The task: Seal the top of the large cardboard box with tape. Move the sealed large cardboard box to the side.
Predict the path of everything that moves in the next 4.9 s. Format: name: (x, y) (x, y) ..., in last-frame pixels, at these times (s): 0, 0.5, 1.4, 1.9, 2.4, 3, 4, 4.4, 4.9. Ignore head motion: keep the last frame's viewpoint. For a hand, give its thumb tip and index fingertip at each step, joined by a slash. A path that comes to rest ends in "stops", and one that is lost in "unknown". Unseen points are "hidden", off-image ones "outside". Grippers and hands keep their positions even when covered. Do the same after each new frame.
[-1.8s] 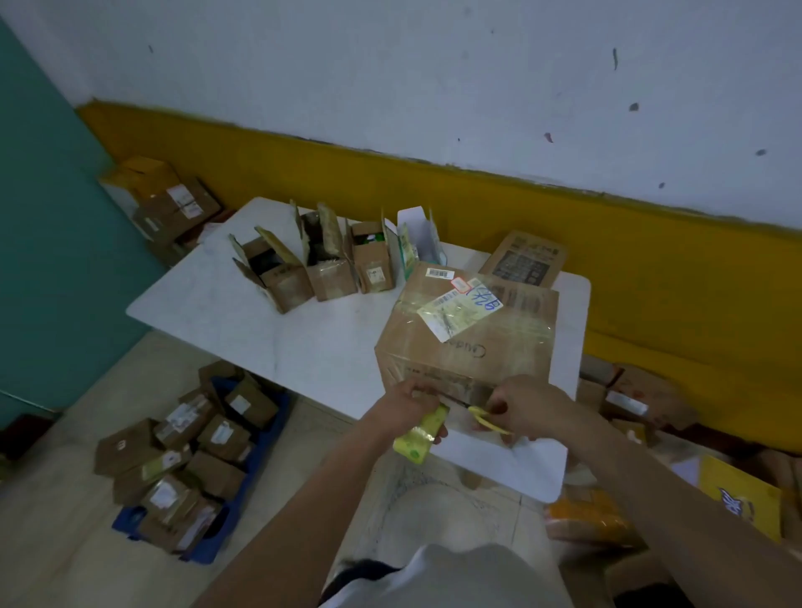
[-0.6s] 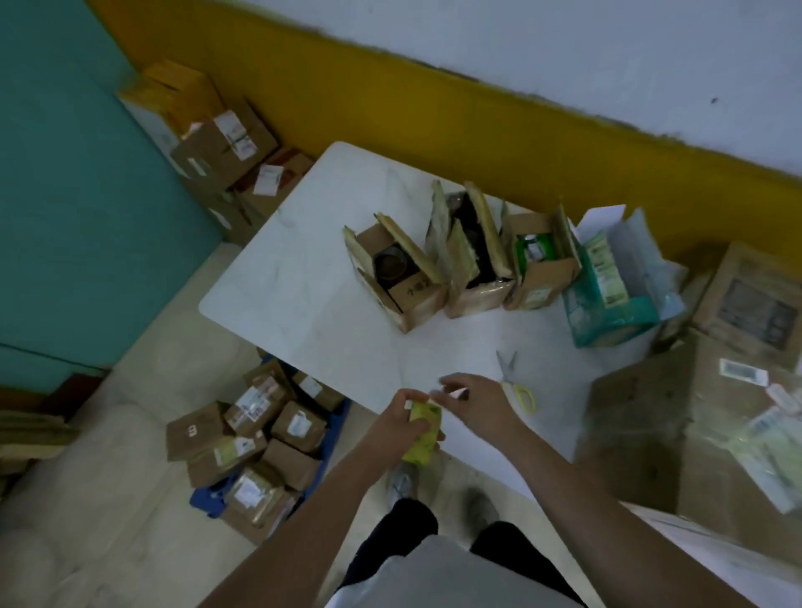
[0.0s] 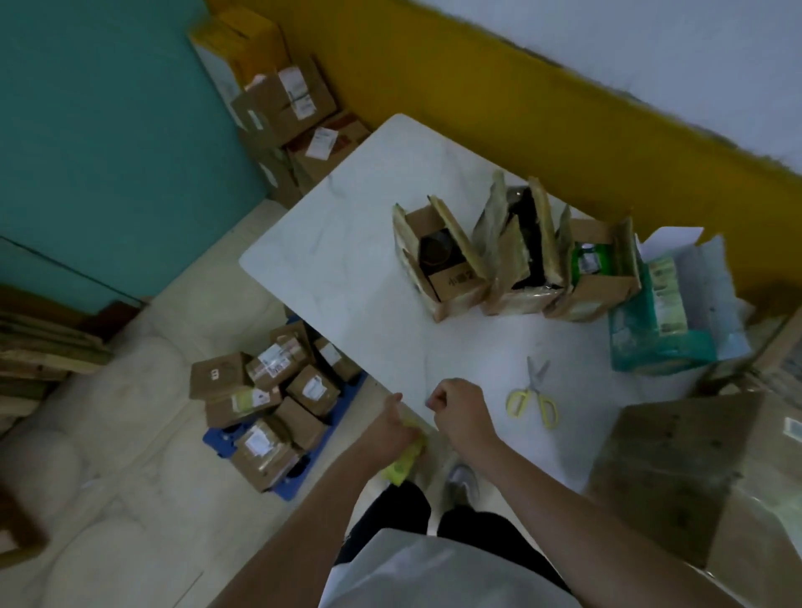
large cardboard box with shipping label: (714, 489) (714, 489) (714, 489) (767, 533) (726, 506) (709, 493) (707, 482) (799, 349) outside
yellow-green tape roll: (403, 460) (403, 431) hidden hidden hidden hidden (401, 417) stops
left hand: (420, 428)/(396, 393) (420, 410)/(409, 412) (433, 359)/(402, 353) outside outside outside outside/(777, 465) outside outside
right hand: (441, 407)/(433, 410) (429, 388)/(429, 389) (464, 399)/(469, 388) outside outside outside outside outside outside

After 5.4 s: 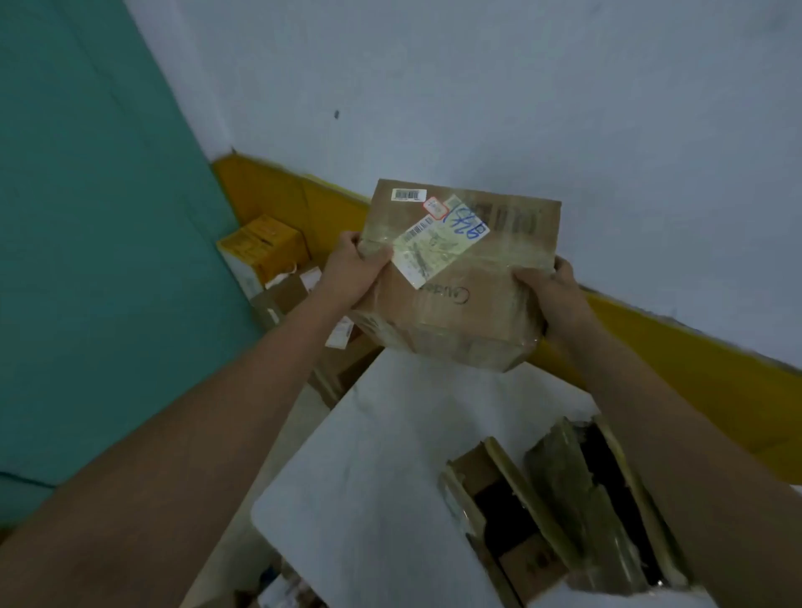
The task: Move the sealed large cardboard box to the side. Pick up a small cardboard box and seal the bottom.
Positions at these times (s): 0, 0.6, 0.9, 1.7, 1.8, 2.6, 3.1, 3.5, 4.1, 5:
large cardboard box with shipping label: (457, 272) (445, 297) (434, 307) stops
left hand: (390, 242)/(364, 232) (409, 295)/(398, 278) (436, 344)/(428, 330) outside outside outside outside outside outside outside
right hand: (514, 269)/(532, 258) (496, 296)/(528, 281) (518, 363)/(528, 336) outside outside outside outside unknown

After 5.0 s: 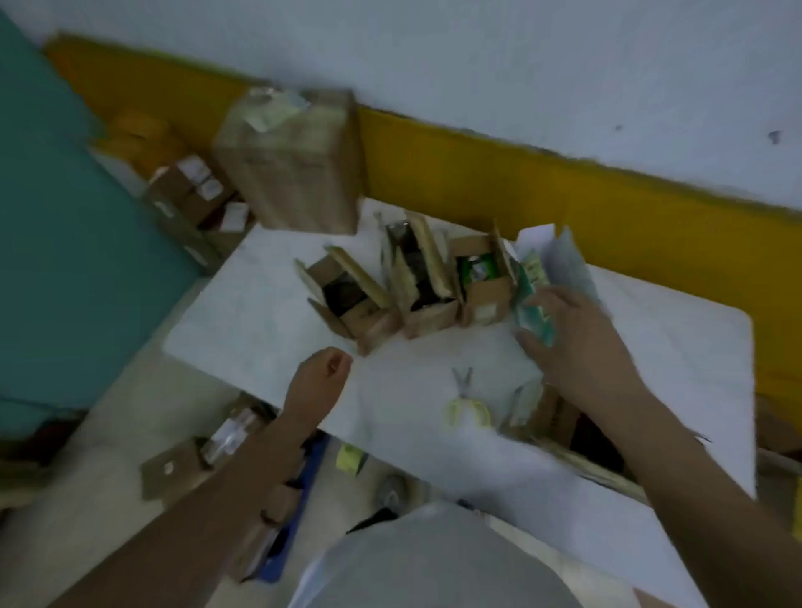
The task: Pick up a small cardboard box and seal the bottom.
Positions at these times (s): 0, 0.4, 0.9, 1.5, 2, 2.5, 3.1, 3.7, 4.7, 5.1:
yellow-green tape roll: (351, 459) (351, 459) (342, 469) (410, 385) (782, 454) (711, 490) (771, 493) (684, 532) (683, 499) (702, 501)
small brown cardboard box with black print: (583, 439) (583, 439) (583, 439) (583, 439) (581, 435) (556, 419) (615, 410) (671, 428) (659, 394) (661, 387)
left hand: (347, 358)/(348, 369) (351, 439)/(343, 433) (350, 431)/(344, 441) (436, 348)/(427, 353) (651, 410)/(676, 371) (666, 398)/(638, 397) (691, 348)/(681, 358) (707, 481)/(686, 466) (639, 372)/(657, 371) (643, 388)/(651, 386)
right hand: (515, 331)/(525, 305) (361, 430)/(366, 432) (370, 446)/(367, 463) (441, 336)/(434, 339) outside (781, 437)/(764, 436) outside (721, 456)/(714, 473) (726, 429)/(713, 440) (731, 432)/(720, 441)

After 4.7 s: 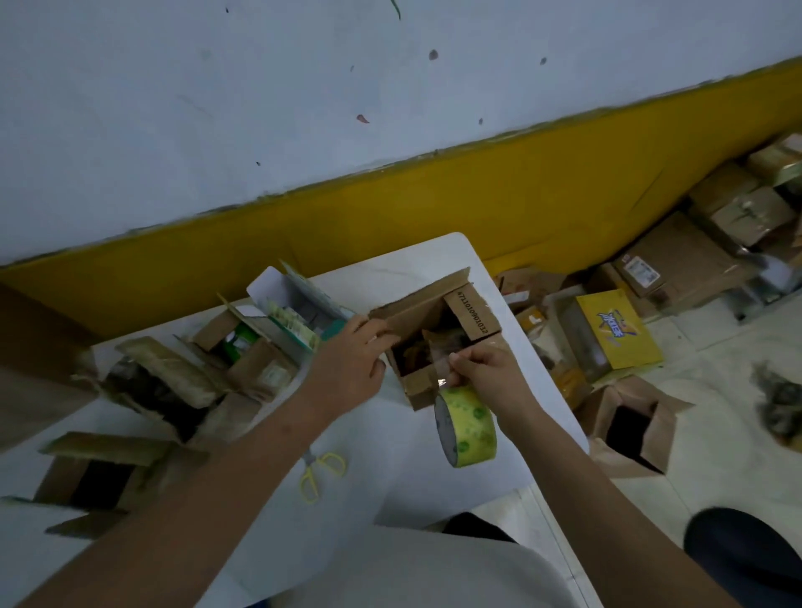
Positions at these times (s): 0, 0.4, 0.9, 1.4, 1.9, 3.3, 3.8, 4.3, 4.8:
yellow-green tape roll: (465, 425) (479, 412) (480, 393) (472, 379) (470, 380) (463, 394) (441, 383) (461, 369) (463, 369)
small brown cardboard box with black print: (439, 336) (438, 329) (424, 317) (415, 318) (422, 314) (428, 306) (424, 303) (424, 308) (430, 312)
left hand: (380, 356)/(394, 342) (392, 364)/(401, 355) (423, 354)/(414, 350) (417, 363)/(411, 346) (417, 360)/(409, 355) (427, 349)/(431, 364) (429, 333)/(432, 349) (415, 338)/(417, 350) (418, 351)/(437, 361)
right hand: (452, 354)/(448, 369) (461, 350)/(456, 364) (466, 333)/(462, 344) (438, 323)/(443, 332) (434, 341)/(439, 329) (438, 326)/(440, 327) (427, 403)/(446, 396) (456, 341)/(453, 357) (455, 339)/(447, 352)

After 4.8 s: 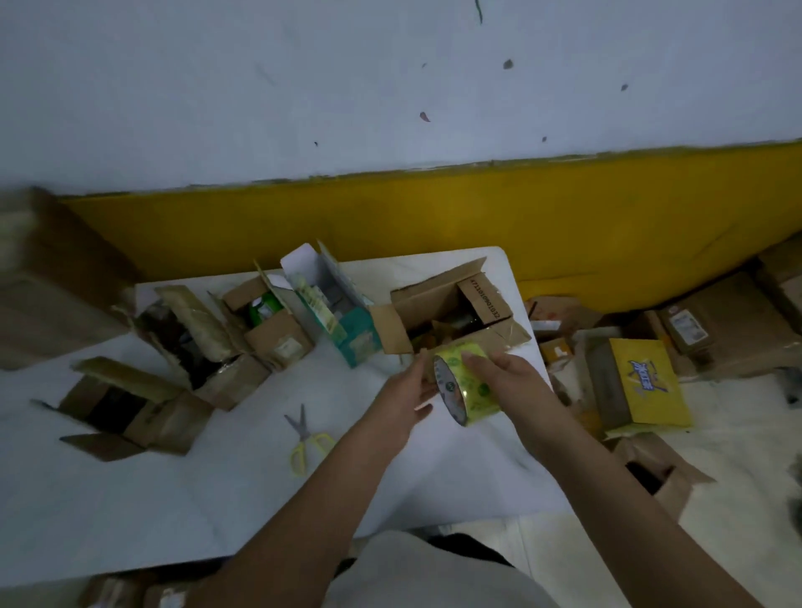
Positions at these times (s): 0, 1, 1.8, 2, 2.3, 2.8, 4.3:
yellow-green tape roll: (467, 382) (467, 395) (461, 411) (465, 416) (467, 414) (482, 398) (457, 390)
small brown cardboard box with black print: (451, 320) (462, 313) (488, 339) (491, 341) (492, 338) (493, 342) (478, 344)
left hand: (427, 354)/(445, 369) (462, 348)/(445, 359) (464, 362)/(461, 352) (465, 362)/(445, 360) (467, 355)/(474, 318) (476, 344)/(461, 343) (347, 443)/(312, 468)
right hand: (465, 351)/(455, 362) (466, 399)/(456, 402) (463, 403)/(461, 427) (464, 403)/(463, 428) (466, 399)/(469, 426) (481, 377)/(483, 410) (460, 350)/(464, 310)

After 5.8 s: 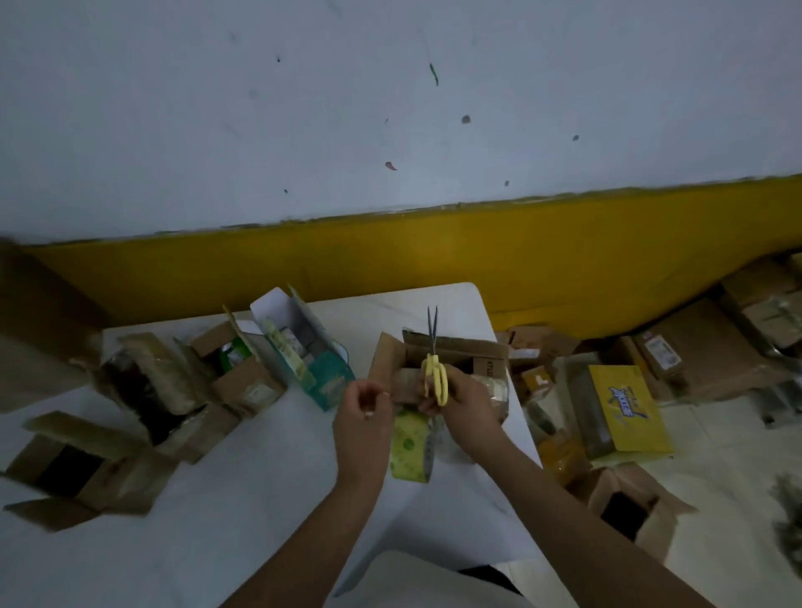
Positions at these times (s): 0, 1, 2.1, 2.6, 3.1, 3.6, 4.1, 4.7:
yellow-green tape roll: (411, 445) (425, 442) (421, 437) (414, 430) (402, 428) (390, 433) (349, 470) (269, 538)
yellow-handled scissors: (434, 360) (433, 347) (446, 346) (442, 343) (448, 411) (434, 410) (404, 442) (368, 451)
left hand: (387, 391)/(388, 390) (436, 410)/(411, 413) (429, 396)/(419, 397) (427, 392)/(416, 391) (417, 394)/(410, 388) (409, 399)/(407, 398) (358, 442)/(357, 437) (281, 520)/(278, 504)
right hand: (431, 386)/(419, 378) (421, 374)/(424, 375) (423, 370)/(425, 364) (433, 353)/(434, 364) (450, 411)/(464, 422) (427, 412)/(442, 429) (420, 449)/(425, 442) (308, 479)/(312, 474)

